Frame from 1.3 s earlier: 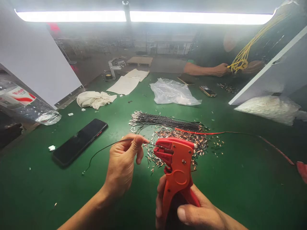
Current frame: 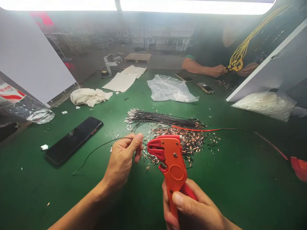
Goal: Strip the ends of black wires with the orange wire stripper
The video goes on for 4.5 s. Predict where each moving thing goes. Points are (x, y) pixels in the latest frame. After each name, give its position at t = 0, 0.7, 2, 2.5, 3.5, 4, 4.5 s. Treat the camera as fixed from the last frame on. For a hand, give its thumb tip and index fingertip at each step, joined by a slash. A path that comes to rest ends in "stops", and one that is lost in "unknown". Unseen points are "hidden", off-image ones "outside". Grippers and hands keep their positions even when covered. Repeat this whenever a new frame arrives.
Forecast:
orange wire stripper: (175, 172) (174, 168) (180, 170) (178, 164) (186, 148) (179, 169) (178, 170)
single black wire: (105, 144) (115, 137) (118, 137) (117, 138) (113, 147) (99, 145) (103, 148)
left hand: (142, 135)/(142, 152) (142, 134)/(143, 147) (146, 139)/(145, 151) (148, 137)/(145, 152) (151, 144)/(151, 151) (139, 139)/(139, 148) (146, 145)/(145, 152)
right hand: (173, 193)/(170, 205) (175, 190)/(162, 186) (178, 188)/(170, 197) (174, 179)/(171, 191) (180, 178)/(170, 160) (166, 201)/(157, 180) (164, 195)/(159, 192)

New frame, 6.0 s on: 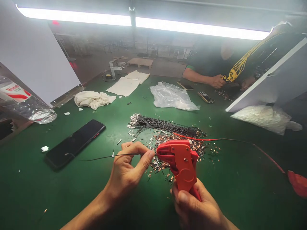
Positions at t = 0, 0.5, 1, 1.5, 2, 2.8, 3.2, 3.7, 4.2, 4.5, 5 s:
orange wire stripper: (185, 174) (183, 179) (182, 179) (180, 182) (182, 181) (187, 180) (184, 179) (182, 176) (179, 178) (160, 194) (162, 195)
single black wire: (108, 157) (109, 156) (114, 163) (114, 157) (117, 156) (117, 153) (117, 149) (112, 152) (106, 155) (107, 161) (104, 160)
left hand: (151, 152)/(150, 162) (149, 150)/(148, 160) (153, 155)/(151, 162) (148, 151)/(148, 162) (153, 153)/(149, 166) (155, 152)/(149, 164) (151, 146)/(152, 163) (147, 145)/(146, 158) (138, 142)/(139, 150) (147, 150)/(148, 160) (159, 158)/(160, 169)
right hand: (180, 192)/(178, 197) (182, 206)/(169, 203) (184, 211)/(168, 205) (183, 216)/(168, 210) (184, 214)/(168, 208) (187, 205)/(180, 212) (181, 196)/(180, 205) (192, 203)/(165, 197) (180, 195)/(174, 180) (167, 203)/(166, 184) (180, 173)/(175, 159)

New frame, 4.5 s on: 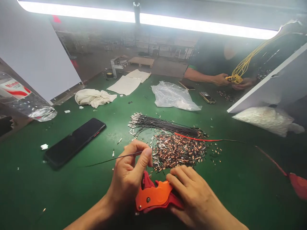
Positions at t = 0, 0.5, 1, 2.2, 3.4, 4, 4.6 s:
orange wire stripper: (161, 194) (164, 195) (164, 195) (164, 195) (164, 195) (164, 195) (152, 200)
single black wire: (107, 160) (104, 159) (111, 166) (93, 184) (93, 173) (91, 173) hidden
left hand: (148, 149)/(149, 159) (161, 158)/(161, 169) (166, 167)/(165, 177) (165, 171)/(161, 185) (146, 142)/(145, 149) (143, 144)/(145, 152) (139, 144)/(142, 151)
right hand: (168, 203)/(167, 184) (182, 173)/(176, 159) (178, 174)/(174, 176) (179, 169)/(179, 172) (178, 164)/(176, 170) (175, 165)/(171, 171) (150, 205)/(160, 187)

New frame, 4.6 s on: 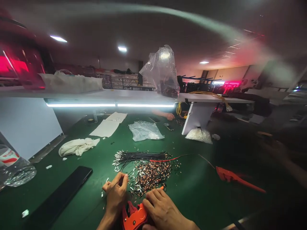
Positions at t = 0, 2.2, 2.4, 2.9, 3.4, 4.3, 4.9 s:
orange wire stripper: (139, 215) (151, 172) (151, 171) (151, 170) (152, 169) (152, 171) (156, 168)
single black wire: hidden (104, 201) (107, 205) (120, 215) (167, 210) (124, 219) (130, 220)
left hand: (126, 176)/(129, 182) (128, 177)/(130, 186) (130, 179)/(131, 189) (140, 186)/(143, 189) (162, 206)/(160, 217) (140, 187)/(143, 190) (144, 189)/(148, 191)
right hand: (140, 228)/(145, 208) (159, 190)/(149, 189) (159, 186)/(150, 187) (158, 196)/(148, 187) (160, 201)/(148, 182) (163, 193)/(151, 194) (164, 184)/(158, 192)

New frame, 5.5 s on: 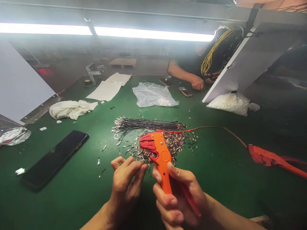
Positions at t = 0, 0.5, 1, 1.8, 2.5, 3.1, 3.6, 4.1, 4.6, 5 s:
orange wire stripper: (163, 158) (160, 154) (159, 154) (163, 158) (168, 158) (155, 167) (155, 166) (155, 168) (157, 166) (158, 166)
single black wire: (131, 184) (138, 170) (129, 175) (107, 189) (119, 185) (106, 207) (119, 211) (106, 191) (97, 215) (98, 212)
left hand: (143, 166)/(146, 172) (145, 162)/(146, 170) (147, 170)/(149, 182) (142, 155)/(139, 168) (128, 159)/(129, 168) (133, 168)/(133, 183) (137, 172)/(136, 189) (137, 168)/(136, 186) stops
right hand: (167, 162)/(159, 180) (161, 153)/(159, 166) (163, 153)/(157, 170) (167, 158)/(165, 183) (167, 175)/(155, 172) (152, 187)/(150, 190) (152, 186)/(151, 191) (153, 191)/(150, 194) (151, 182)/(156, 191) (152, 178)/(160, 193)

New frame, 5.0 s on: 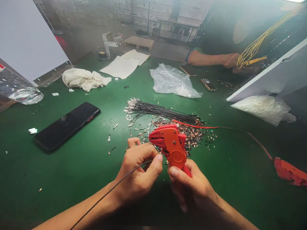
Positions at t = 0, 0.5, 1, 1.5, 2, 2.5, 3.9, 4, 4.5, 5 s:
orange wire stripper: (176, 157) (188, 141) (190, 148) (182, 163) (178, 168) (179, 165) (183, 168) (185, 168) (179, 168) (176, 168)
single black wire: (110, 190) (117, 186) (125, 165) (103, 140) (105, 142) (105, 141) (111, 139) (112, 139) (109, 127) (110, 117)
left hand: (157, 155)/(153, 171) (165, 162)/(162, 177) (167, 156)/(164, 170) (147, 129)/(143, 140) (152, 133)/(144, 144) (149, 130)/(144, 141) (153, 135)/(146, 148) (152, 133)/(146, 147) (149, 127)/(142, 137) (144, 124)/(141, 137)
right hand: (169, 167)/(173, 184) (181, 159)/(174, 154) (175, 168)/(171, 160) (177, 194)/(165, 182) (175, 200)/(164, 190) (179, 196)/(164, 187) (176, 191)/(174, 205) (178, 186)/(174, 197) (179, 192)/(167, 200) (177, 190)/(161, 190)

